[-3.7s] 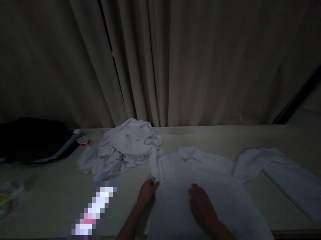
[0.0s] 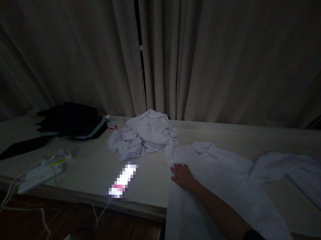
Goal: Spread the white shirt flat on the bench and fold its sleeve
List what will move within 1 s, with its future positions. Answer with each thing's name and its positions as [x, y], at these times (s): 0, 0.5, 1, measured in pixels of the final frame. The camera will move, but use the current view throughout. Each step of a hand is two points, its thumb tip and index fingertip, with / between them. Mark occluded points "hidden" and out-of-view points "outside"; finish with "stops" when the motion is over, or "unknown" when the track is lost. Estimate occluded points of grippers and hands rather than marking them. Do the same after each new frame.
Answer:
white button-up collared shirt: [221, 197] [215, 189] [210, 174]
right hand: [172, 179]/[170, 168] [176, 163]/[174, 156] [170, 138]/[170, 134]

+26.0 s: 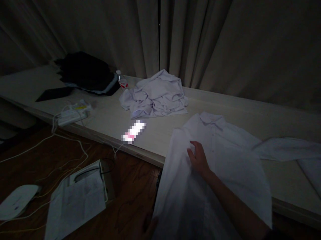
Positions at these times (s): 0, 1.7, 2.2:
left hand: [157, 216]/[155, 213] [156, 233]/[156, 228] unknown
right hand: [189, 150]/[190, 143] outside/[249, 234] unknown

